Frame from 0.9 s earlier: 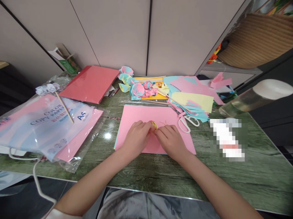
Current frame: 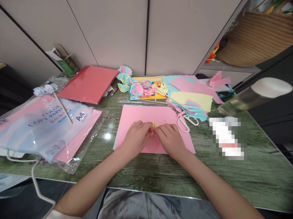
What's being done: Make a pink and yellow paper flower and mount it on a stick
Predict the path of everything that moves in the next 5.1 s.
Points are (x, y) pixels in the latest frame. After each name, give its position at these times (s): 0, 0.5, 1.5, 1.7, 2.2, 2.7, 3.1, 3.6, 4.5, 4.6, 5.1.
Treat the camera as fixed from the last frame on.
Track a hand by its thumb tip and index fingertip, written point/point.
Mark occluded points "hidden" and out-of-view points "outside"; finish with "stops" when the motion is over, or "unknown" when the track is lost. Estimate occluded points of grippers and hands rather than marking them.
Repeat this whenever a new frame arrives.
left hand: (150, 131)/(152, 131) (149, 132)/(151, 133) (150, 132)/(151, 130) (150, 131)/(152, 130) (151, 131)/(151, 131) (151, 130)/(152, 130) (150, 131)/(152, 131) (149, 131)/(151, 131) (149, 132)/(150, 130) (149, 132)/(151, 132) (147, 129)/(146, 128)
right hand: (157, 134)/(155, 132) (156, 136)/(154, 134) (157, 133)/(155, 132) (157, 134)/(155, 132) (157, 133)/(156, 132) (158, 133)/(157, 132) (158, 134)/(156, 133) (157, 135)/(154, 133) (157, 135)/(154, 134) (157, 135)/(154, 133) (171, 122)/(168, 121)

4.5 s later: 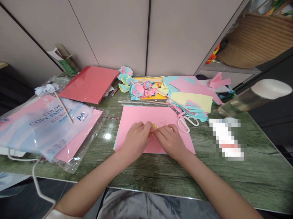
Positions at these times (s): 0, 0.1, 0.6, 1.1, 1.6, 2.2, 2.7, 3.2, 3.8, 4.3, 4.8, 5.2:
left hand: (149, 132)/(151, 130) (149, 132)/(151, 132) (147, 129)/(147, 128) (150, 127)/(144, 123) (151, 130)/(146, 126) (152, 131)/(149, 125) (151, 129)/(148, 125) (154, 132)/(150, 127) (151, 126)/(151, 124) (153, 128)/(151, 128) (152, 127)/(154, 127) (152, 130)/(154, 130)
right hand: (157, 135)/(154, 134) (158, 135)/(155, 133) (172, 123)/(169, 121) (162, 128)/(158, 118) (158, 131)/(157, 121) (157, 132)/(157, 121) (159, 130)/(158, 120) (158, 131)/(157, 121) (164, 125)/(156, 119) stops

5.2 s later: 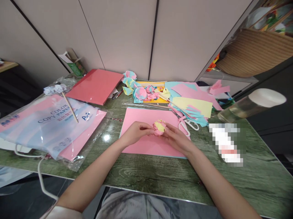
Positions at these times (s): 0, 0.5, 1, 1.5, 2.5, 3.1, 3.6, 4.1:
pink and yellow paper flower: (159, 128) (160, 127) (159, 128) (159, 129) (158, 129) (158, 128) (153, 133) (154, 139)
left hand: (155, 132)/(157, 132) (157, 130)/(159, 133) (158, 134)/(159, 135) (158, 134)/(159, 135) (159, 134)/(158, 136) (159, 133)/(158, 135) (150, 133)/(151, 136) (151, 139)/(152, 143)
right hand: (166, 128)/(159, 123) (160, 134)/(162, 119) (159, 134)/(160, 122) (159, 134)/(159, 122) (159, 134)/(159, 121) (159, 134)/(158, 121) (171, 135)/(170, 137) (161, 138)/(158, 139)

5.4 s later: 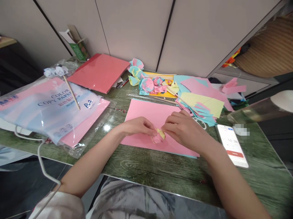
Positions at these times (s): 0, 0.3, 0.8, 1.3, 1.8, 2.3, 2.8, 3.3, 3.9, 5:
pink and yellow paper flower: (158, 136) (158, 136) (157, 133) (157, 130) (156, 128) (156, 128) (156, 127) (157, 127) (160, 127) (158, 122)
left hand: (156, 135)/(156, 137) (156, 134)/(157, 136) (155, 134)/(153, 136) (155, 134)/(154, 134) (155, 133)/(154, 133) (155, 132)/(153, 132) (155, 127)/(154, 131) (151, 126)/(153, 126) (154, 130)/(154, 130) (157, 123)/(157, 111)
right hand: (166, 129)/(168, 134) (165, 129)/(165, 132) (164, 129)/(163, 131) (164, 129)/(162, 131) (163, 128)/(161, 130) (162, 127)/(161, 129) (163, 125)/(161, 127) (164, 125)/(163, 127) (169, 126)/(169, 128) (173, 118)/(168, 119)

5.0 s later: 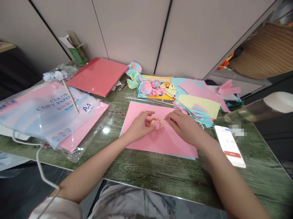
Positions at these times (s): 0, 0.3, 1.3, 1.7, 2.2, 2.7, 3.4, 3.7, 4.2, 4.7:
pink and yellow paper flower: (157, 124) (154, 121) (156, 120) (157, 120) (157, 120) (155, 118) (155, 119) stops
left hand: (155, 125)/(155, 114) (153, 124)/(155, 118) (155, 126)/(157, 120) (154, 126)/(157, 120) (155, 127)/(158, 121) (153, 122)/(154, 118) (155, 124)/(156, 121) stops
right hand: (170, 120)/(166, 122) (166, 122)/(160, 122) (164, 123)/(160, 123) (164, 125)/(162, 125) (165, 122)/(163, 128) (167, 120)/(160, 120) (164, 122)/(158, 122) stops

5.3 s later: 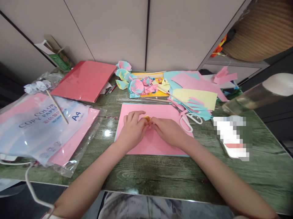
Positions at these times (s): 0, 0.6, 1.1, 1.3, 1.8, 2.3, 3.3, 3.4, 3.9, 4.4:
left hand: (147, 125)/(147, 124) (147, 125)/(147, 124) (147, 126)/(147, 125) (147, 126)/(147, 125) (147, 126)/(147, 126) (144, 119)/(145, 121) (148, 124)/(148, 125) (149, 126)/(148, 126) stops
right hand: (154, 125)/(151, 125) (154, 124)/(150, 124) (153, 125)/(151, 125) (154, 125)/(151, 126) (150, 129)/(149, 123) (151, 123)/(156, 112) (154, 120)/(152, 120) (154, 120)/(152, 121) (157, 118)/(155, 118) (157, 118)/(155, 119)

